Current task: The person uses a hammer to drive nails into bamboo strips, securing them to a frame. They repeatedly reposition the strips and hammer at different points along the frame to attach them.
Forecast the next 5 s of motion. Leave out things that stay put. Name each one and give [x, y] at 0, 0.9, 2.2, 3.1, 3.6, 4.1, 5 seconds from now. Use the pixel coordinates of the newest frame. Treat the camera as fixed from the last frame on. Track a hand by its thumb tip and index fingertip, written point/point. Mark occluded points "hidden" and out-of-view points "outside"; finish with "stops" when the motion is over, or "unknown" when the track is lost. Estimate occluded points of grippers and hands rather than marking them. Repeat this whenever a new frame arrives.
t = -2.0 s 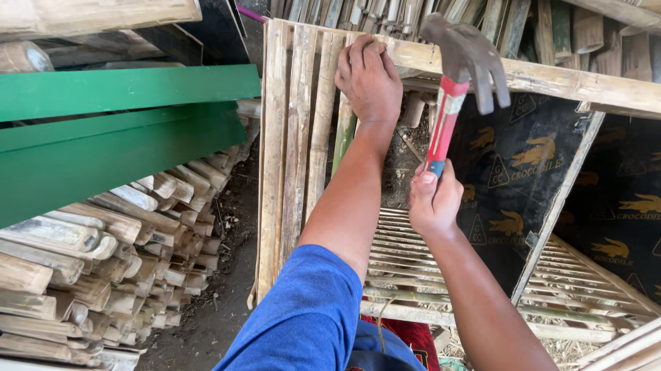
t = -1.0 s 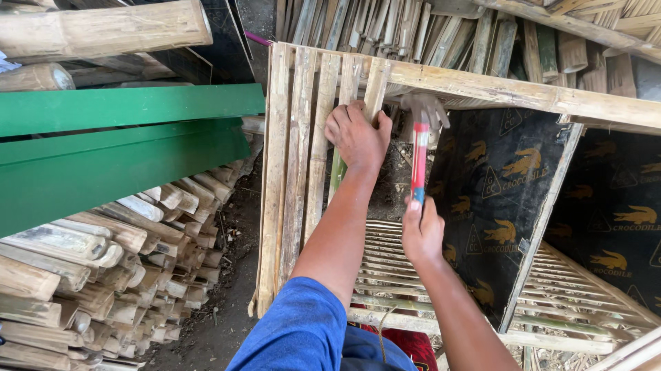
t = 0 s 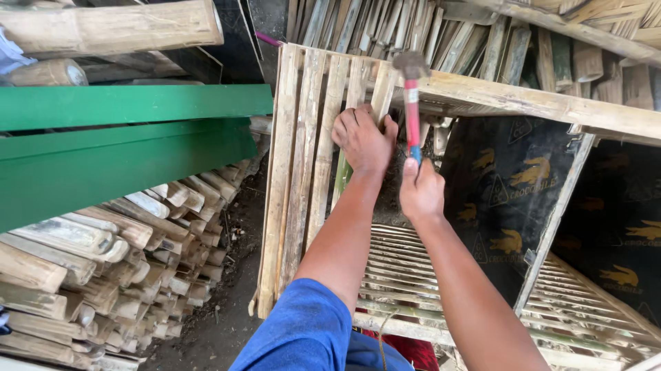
claw hammer with red and blue handle: [412, 118] [391, 269] [385, 312] [367, 318] [378, 315] [378, 323] [381, 327]
left hand: [390, 121]/[369, 110] [311, 363]/[311, 348] outside [338, 287]/[334, 285] [339, 297]/[326, 293] [345, 289]/[324, 282] [339, 289]/[325, 282]
right hand: [409, 170]/[413, 179] [367, 276]/[382, 281] [370, 310]/[376, 308] [373, 342]/[381, 341] [380, 330]/[385, 334] [381, 340]/[380, 342] [375, 336]/[369, 319]

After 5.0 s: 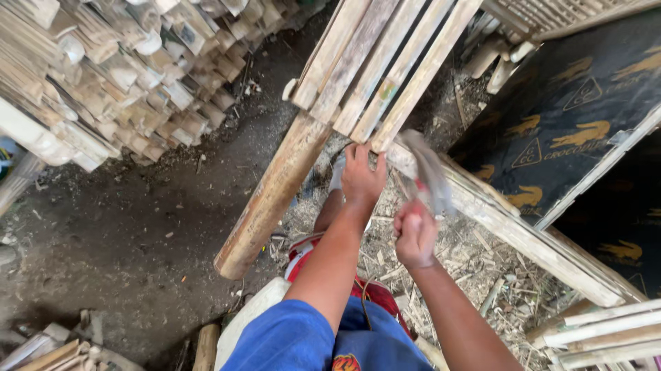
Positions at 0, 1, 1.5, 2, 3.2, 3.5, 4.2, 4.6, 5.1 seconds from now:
claw hammer with red and blue handle: [418, 198] [475, 295] outside outside outside outside [530, 128] [521, 121] [513, 119]
wide pale bamboo strip: hidden hidden hidden [634, 356] outside outside [506, 109] [496, 105] [494, 100]
left hand: [384, 148]/[370, 137] [425, 219]/[422, 198] [546, 346]/[545, 334] [597, 366]/[595, 351] outside outside [315, 242]/[325, 228] [316, 233]/[318, 221] [404, 206]/[402, 201]
right hand: [411, 202]/[405, 189] [468, 302]/[466, 300] outside outside outside [639, 333]/outside [492, 123]/[502, 121] [489, 116]/[496, 117] [481, 117]/[482, 119]

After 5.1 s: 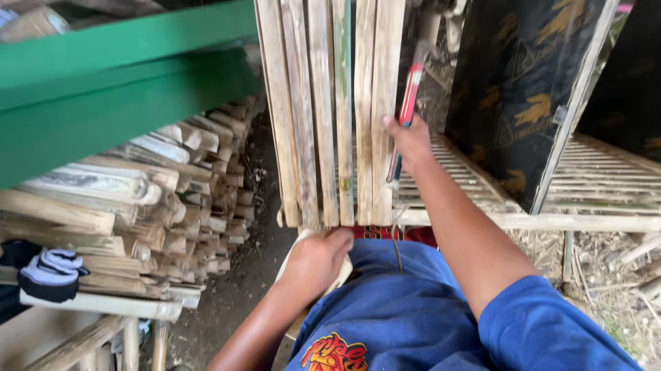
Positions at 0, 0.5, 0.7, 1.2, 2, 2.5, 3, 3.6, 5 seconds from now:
claw hammer with red and blue handle: [409, 101] [412, 111] [455, 74] outside [476, 49] [468, 54] outside outside [427, 226]
wide pale bamboo strip: [385, 98] [370, 109] [371, 102] [376, 91] [380, 92] [384, 94] [384, 104] [382, 96] [377, 74]
left hand: [346, 243]/[346, 237] outside outside outside outside outside outside outside [327, 289]/[321, 283]
right hand: [384, 118]/[389, 114] [396, 128]/[395, 133] [440, 94]/[445, 95] [457, 45]/[453, 49] [469, 102]/[461, 118] [463, 105]/[456, 117] [448, 50]/[445, 54] [438, 48]/[447, 64] [425, 252]/[435, 252]

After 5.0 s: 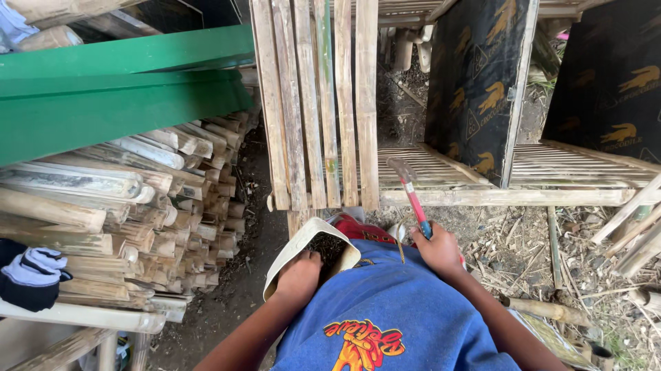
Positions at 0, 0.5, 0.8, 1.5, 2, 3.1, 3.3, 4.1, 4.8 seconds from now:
claw hammer with red and blue handle: [415, 204] [426, 257] [425, 266] [424, 272] [419, 257] [447, 318] [412, 254] [429, 267] [476, 267]
wide pale bamboo strip: [367, 88] [367, 88] [372, 106] [374, 116] [370, 103] [379, 124] [378, 124] [376, 127] [438, 97]
left hand: [320, 266]/[314, 262] [349, 306]/[355, 299] [375, 224]/[377, 218] [376, 216]/[378, 214] [392, 184]/[391, 180] [393, 184]/[374, 185] [395, 186]/[380, 183] [391, 188]/[373, 187] [410, 170]/[402, 172]
right hand: [414, 228]/[424, 231] [423, 282]/[433, 285] [423, 288]/[427, 293] [418, 290]/[414, 285] [421, 281]/[418, 289] [427, 301]/[419, 290] [415, 273]/[418, 273] [425, 273]/[421, 265] [473, 278]/[483, 271]

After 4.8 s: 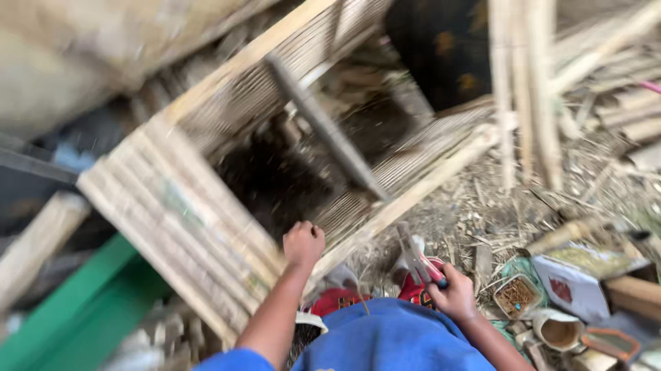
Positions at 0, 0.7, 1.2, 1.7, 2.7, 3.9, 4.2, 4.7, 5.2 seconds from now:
claw hammer with red and blue handle: [426, 268] [547, 136] [538, 127] [434, 114] [375, 189] [358, 177] [355, 170] [335, 153] [318, 168]
bundle of bamboo strips: [525, 88] [536, 80] [561, 79] [377, 127] [221, 197] [185, 230] stops
greenish-tan bamboo strip: hidden hidden [509, 111] [349, 137] [237, 194] [323, 172] [322, 170] [320, 179] [306, 185]
left hand: [320, 228]/[317, 232] [472, 138]/[462, 137] [524, 124]/[509, 131] [373, 140]/[367, 140] [249, 200]/[229, 203] [321, 301]/[322, 302] [313, 332]/[312, 324] [313, 340]/[310, 337] outside/[323, 368]
right hand: [428, 280]/[433, 267] [533, 143]/[547, 132] [527, 137]/[528, 133] [432, 145]/[418, 130] [372, 213]/[368, 202] [352, 203]/[354, 194] [346, 198]/[348, 185] [330, 183]/[328, 172] [316, 196]/[319, 185]

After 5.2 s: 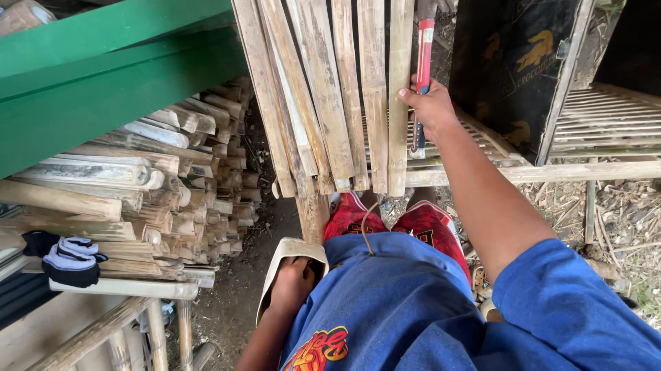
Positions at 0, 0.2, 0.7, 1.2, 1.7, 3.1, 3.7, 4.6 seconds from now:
claw hammer with red and blue handle: [424, 60] [420, 59] [422, 54] [419, 48] outside outside outside outside
greenish-tan bamboo strip: [399, 74] [396, 74] [396, 75] [392, 48] [385, 12] outside outside outside
left hand: [309, 271]/[309, 259] [313, 275]/[310, 270] [313, 282]/[312, 278] [324, 284]/[322, 279] [358, 111]/[354, 104] outside outside outside
right hand: [400, 94]/[408, 82] [398, 91]/[407, 77] [398, 85]/[406, 73] [400, 67]/[402, 66] [462, 28]/[455, 28] outside [447, 25]/[442, 49] outside

